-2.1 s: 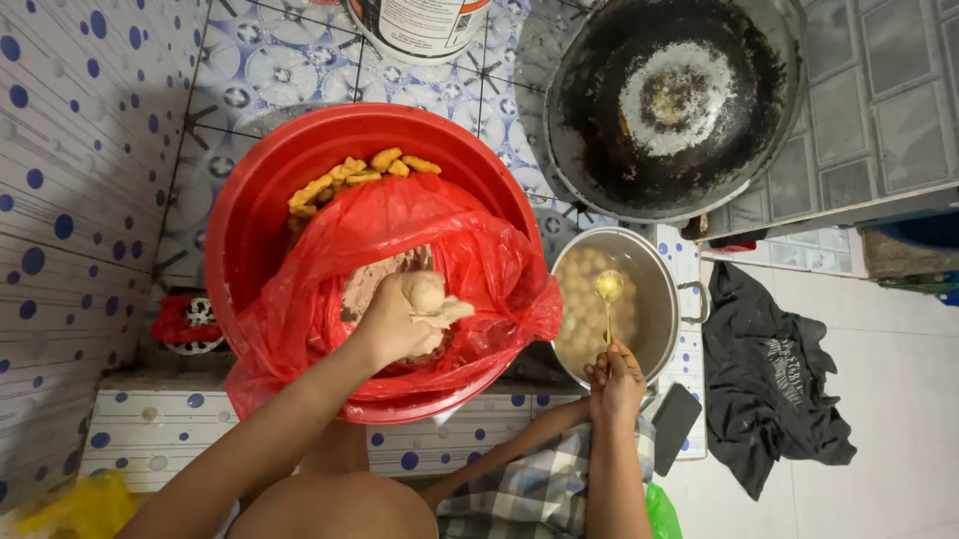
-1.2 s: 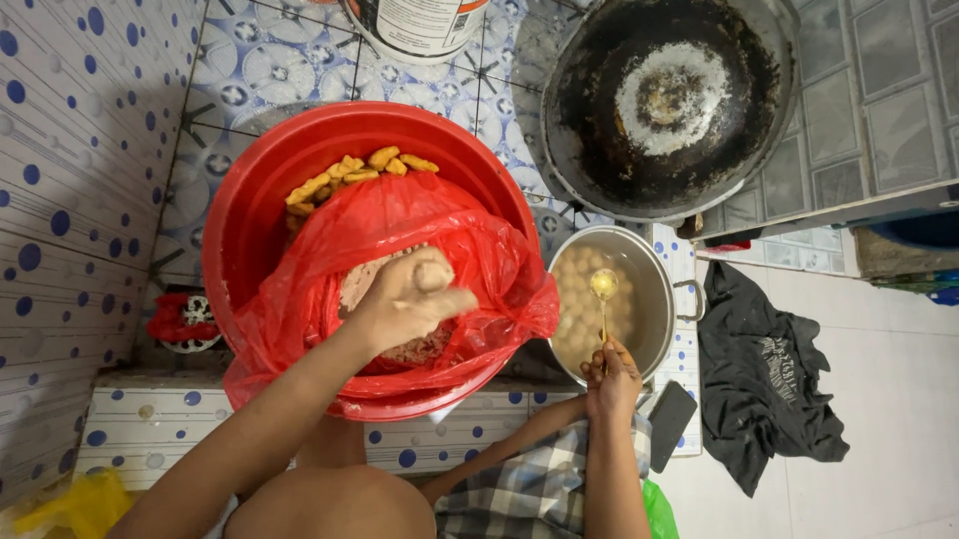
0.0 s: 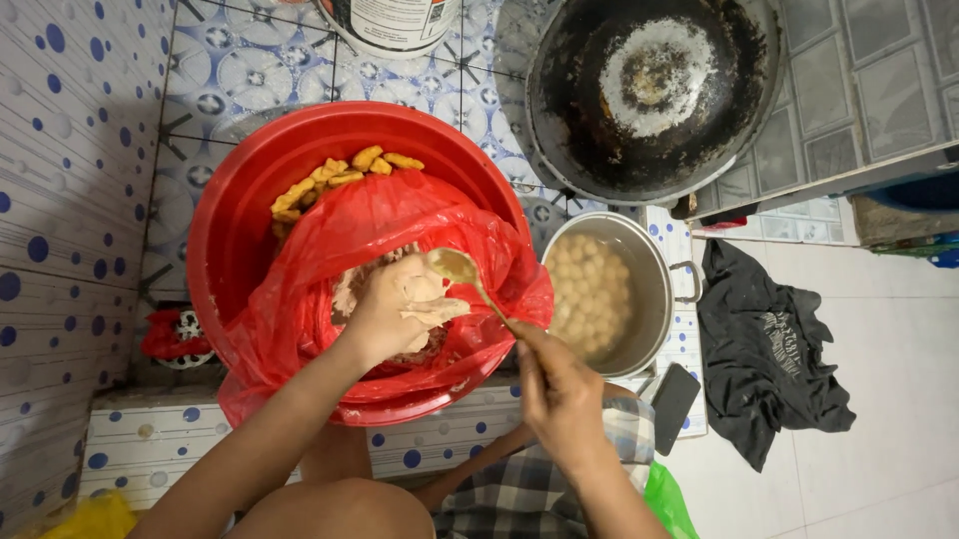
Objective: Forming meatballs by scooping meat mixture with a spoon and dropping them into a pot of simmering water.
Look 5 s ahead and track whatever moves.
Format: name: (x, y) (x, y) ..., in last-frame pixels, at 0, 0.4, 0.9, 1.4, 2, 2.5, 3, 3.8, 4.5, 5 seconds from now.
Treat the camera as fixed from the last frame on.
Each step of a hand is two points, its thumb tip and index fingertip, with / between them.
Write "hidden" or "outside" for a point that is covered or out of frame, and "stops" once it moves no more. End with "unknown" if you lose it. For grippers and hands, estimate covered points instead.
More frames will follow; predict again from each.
gold metal spoon: (479, 289) (463, 297) (461, 325) (595, 326) (592, 307) (462, 355) (473, 344) (525, 307) stops
handful of meat paste: (426, 302) (423, 311) (400, 306) (402, 301) (405, 301) (418, 302) (378, 292) (369, 283) (386, 289) (400, 293)
pale meatball: (424, 286) (415, 286) (435, 306) (578, 311) hidden hidden hidden hidden hidden hidden
left hand: (448, 312)/(447, 288) (441, 310)/(433, 305) (417, 306)/(423, 296) (407, 311)/(408, 305) (426, 305)/(407, 299) (460, 325)/(459, 289) (399, 290)/(393, 272) (382, 294)/(387, 267) (394, 312)/(413, 273) (432, 316)/(415, 301)
right hand: (524, 351)/(516, 324) (506, 357)/(498, 328) (500, 357)/(489, 348) (619, 364)/(612, 352) (617, 349)/(619, 336) (496, 373)/(484, 370) (520, 379)/(506, 374) (561, 351)/(549, 338) stops

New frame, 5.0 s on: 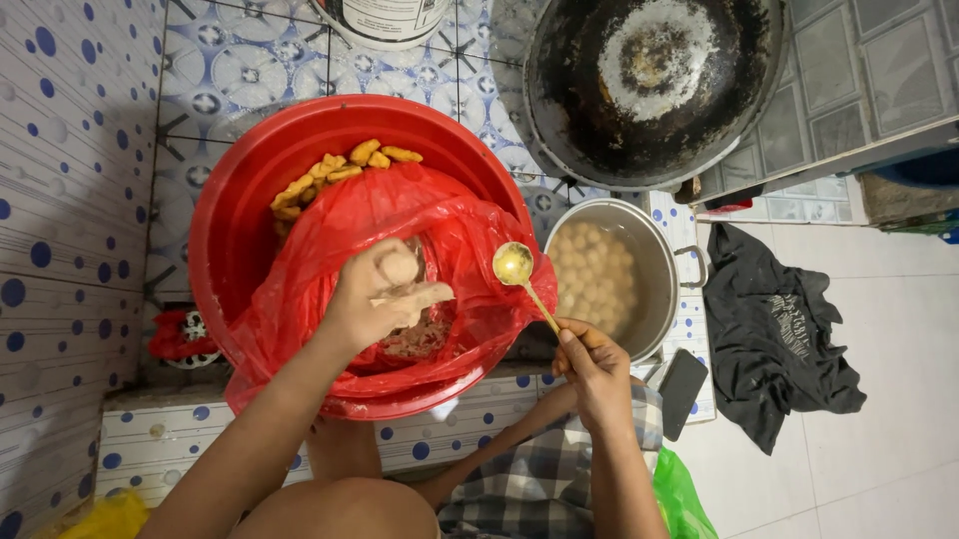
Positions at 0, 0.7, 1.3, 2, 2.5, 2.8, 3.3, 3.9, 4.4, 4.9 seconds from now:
gold metal spoon: (529, 289) (529, 286) (484, 270) (439, 309) (601, 287) (616, 278) (471, 333) (450, 340) (489, 318) (511, 302)
handful of meat paste: (399, 281) (397, 285) (417, 284) (389, 304) (393, 292) (398, 295) (417, 299) (393, 281) (389, 284) (402, 295)
pale meatball: (397, 266) (391, 272) (409, 275) (412, 299) (581, 266) hidden hidden hidden hidden hidden
left hand: (431, 304)/(414, 289) (413, 291)/(408, 295) (428, 308)/(432, 274) (407, 305)/(404, 304) (404, 301)/(400, 301) (408, 307)/(403, 303) (442, 335)/(431, 304) (396, 258)/(396, 249) (421, 288)/(401, 289) (432, 288)/(429, 282)
right hand: (564, 333)/(556, 321) (565, 332)/(557, 318) (530, 326)/(517, 306) (482, 345)/(469, 341) (620, 324)/(612, 315) (622, 310)/(622, 301) (510, 360)/(498, 353) (502, 370)/(487, 363) (529, 355)/(515, 343) (548, 343)/(536, 331)

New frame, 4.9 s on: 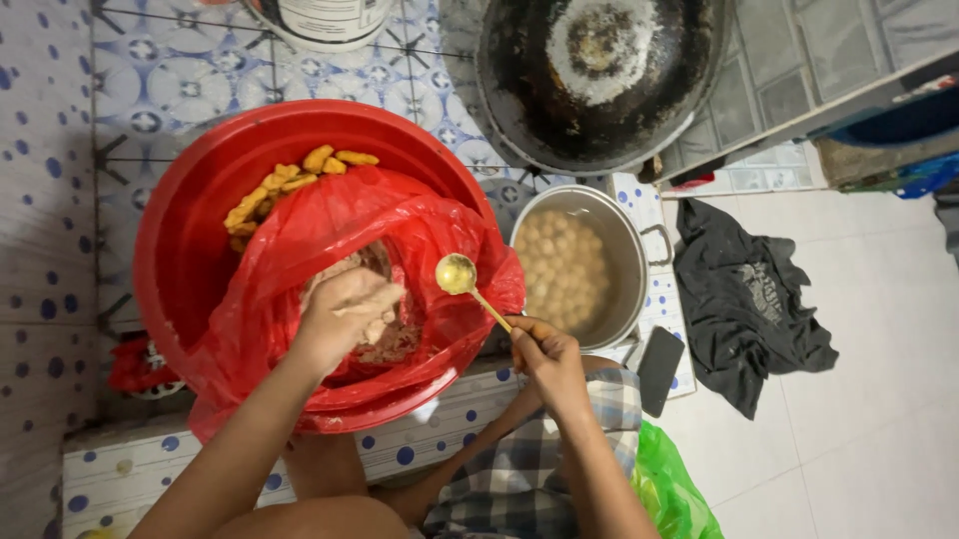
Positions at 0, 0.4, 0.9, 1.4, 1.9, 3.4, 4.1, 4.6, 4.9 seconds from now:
gold metal spoon: (477, 296) (476, 296) (479, 293) (495, 266) (501, 275) (479, 335) (504, 327) (521, 291) (529, 300)
handful of meat paste: (364, 301) (367, 304) (374, 299) (372, 313) (378, 311) (393, 311) (384, 310) stops
left hand: (394, 291)/(391, 285) (385, 315)/(384, 307) (407, 313)/(403, 287) (313, 261)/(412, 304) (399, 279)/(411, 285) (425, 303)/(380, 321) (425, 328)/(400, 309) (381, 339)/(407, 306) (421, 320)/(395, 302)
right hand: (517, 334)/(505, 323) (515, 332)/(503, 322) (517, 328)/(506, 317) (533, 313)/(526, 298) (516, 324)/(516, 316) (466, 385)/(464, 368) (490, 384)/(496, 349) (513, 354)/(520, 359) (507, 369)/(537, 370)

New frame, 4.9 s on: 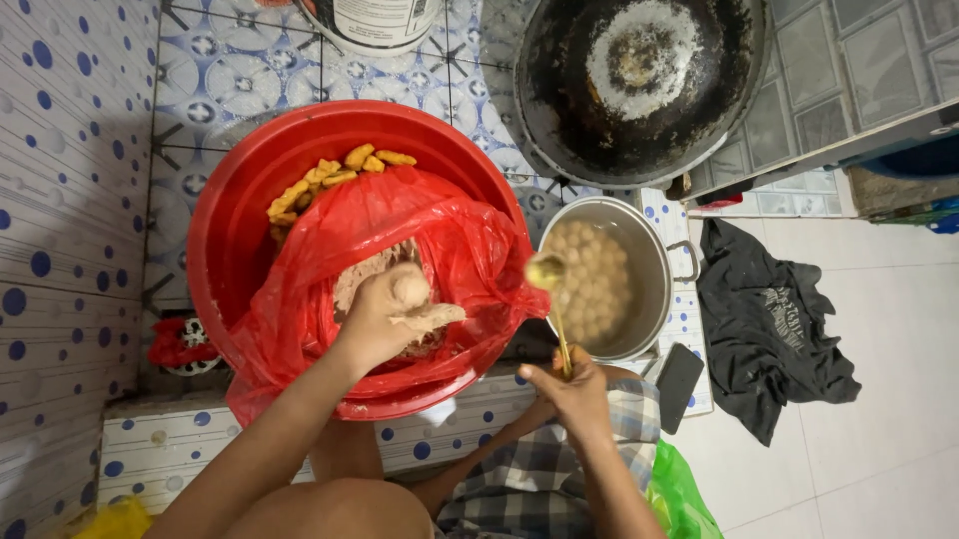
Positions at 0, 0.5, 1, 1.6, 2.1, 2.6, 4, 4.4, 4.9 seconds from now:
gold metal spoon: (553, 305) (523, 345) (403, 404) (560, 303) (554, 293) (526, 292) (446, 316) (501, 326) (592, 332)
pale meatball: (409, 287) (407, 300) (406, 299) (405, 293) (405, 289) (411, 292) (412, 301) (474, 306) hidden
left hand: (448, 317)/(425, 298) (437, 308)/(428, 315) (438, 302)/(428, 307) (429, 284)/(434, 282) (436, 308)/(428, 312) (421, 323)/(434, 292) (422, 318)/(417, 316) (402, 325)/(405, 321) (401, 325)/(401, 320)
right hand: (527, 372)/(557, 374) (467, 394)/(497, 393) (455, 388)/(461, 382) (517, 362)/(544, 369) (540, 350)/(555, 358) (545, 328)/(526, 330) (488, 363)/(478, 346) (536, 362)/(532, 363) (610, 352)/(609, 349)

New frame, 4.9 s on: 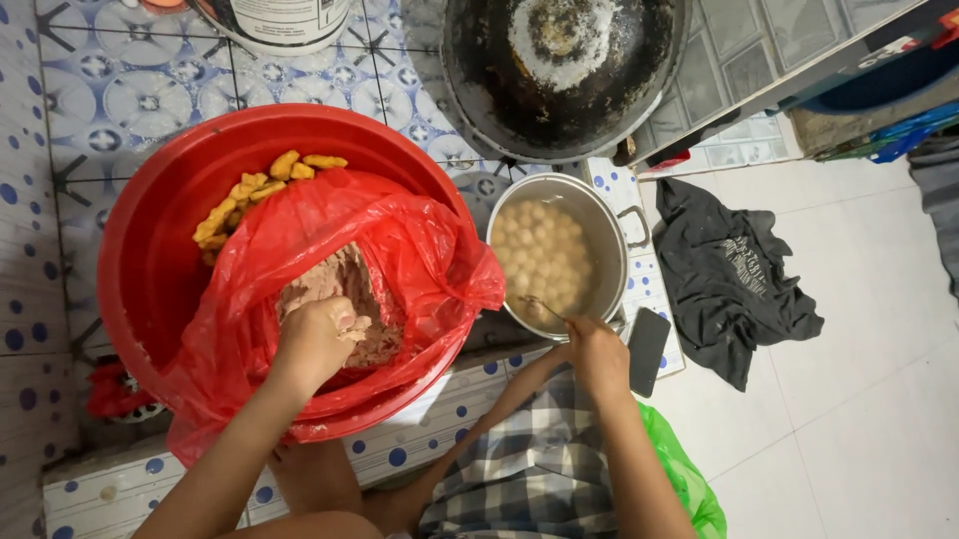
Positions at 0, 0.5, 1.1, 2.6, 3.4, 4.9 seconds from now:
gold metal spoon: (548, 310) (501, 283) (399, 333) (524, 240) (527, 237) (384, 330)
handful of meat paste: (348, 322) (334, 306) (337, 300) (343, 316) stops
pale meatball: hidden hidden hidden (337, 306) (333, 303) (352, 319)
left hand: (351, 333)/(350, 327) (346, 323)/(329, 307) (359, 299)/(371, 312) (366, 308)/(351, 327) (371, 312)/(360, 317) (359, 327)/(360, 318)
right hand: (568, 327)/(567, 325) (542, 319)/(536, 312) (442, 343)/(434, 343) (546, 292)/(530, 281) (549, 290)/(533, 279) (432, 361)/(423, 359)

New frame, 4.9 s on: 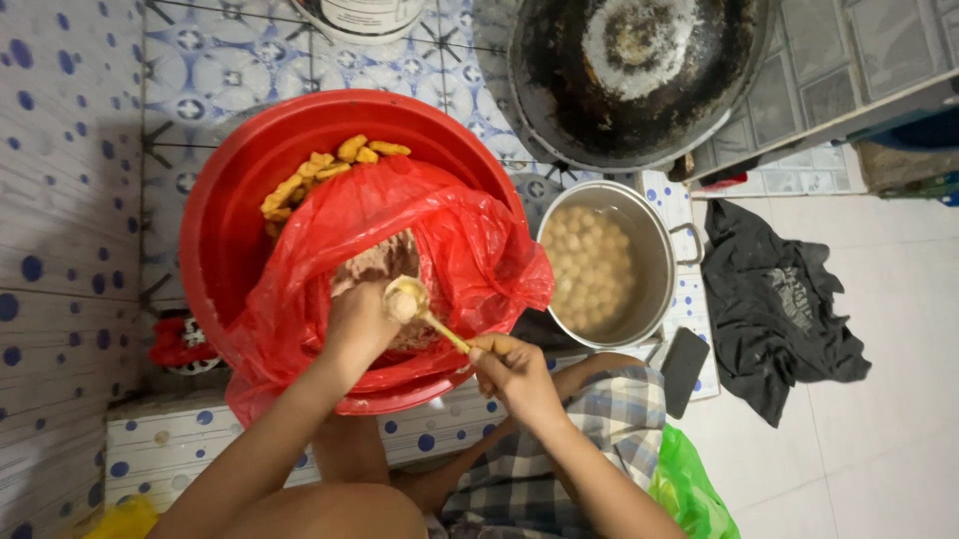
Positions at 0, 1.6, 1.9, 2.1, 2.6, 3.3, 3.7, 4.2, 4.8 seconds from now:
gold metal spoon: (430, 319) (637, 256) (522, 274) (452, 283) (416, 312) (450, 287) (432, 317) (461, 293) (462, 286)
handful of meat paste: (382, 304) (372, 287) (384, 278) (384, 279) (376, 272) (415, 266) (400, 299) (427, 269) (352, 264)
left hand: (402, 314)/(403, 306) (385, 308)/(381, 288) (350, 227)/(409, 251) (323, 228)/(401, 241) (301, 232)/(385, 230) (394, 254)/(408, 252) (364, 298)/(378, 239) (402, 298)/(430, 250) (374, 300)/(405, 272)
right hand: (474, 355)/(465, 352) (647, 295)/(641, 286) (553, 315)/(542, 318) (480, 332)/(471, 313) (455, 355)/(440, 339) (488, 333)/(475, 320) (471, 353)/(458, 343) (493, 326)/(479, 317) (495, 323)/(484, 313)

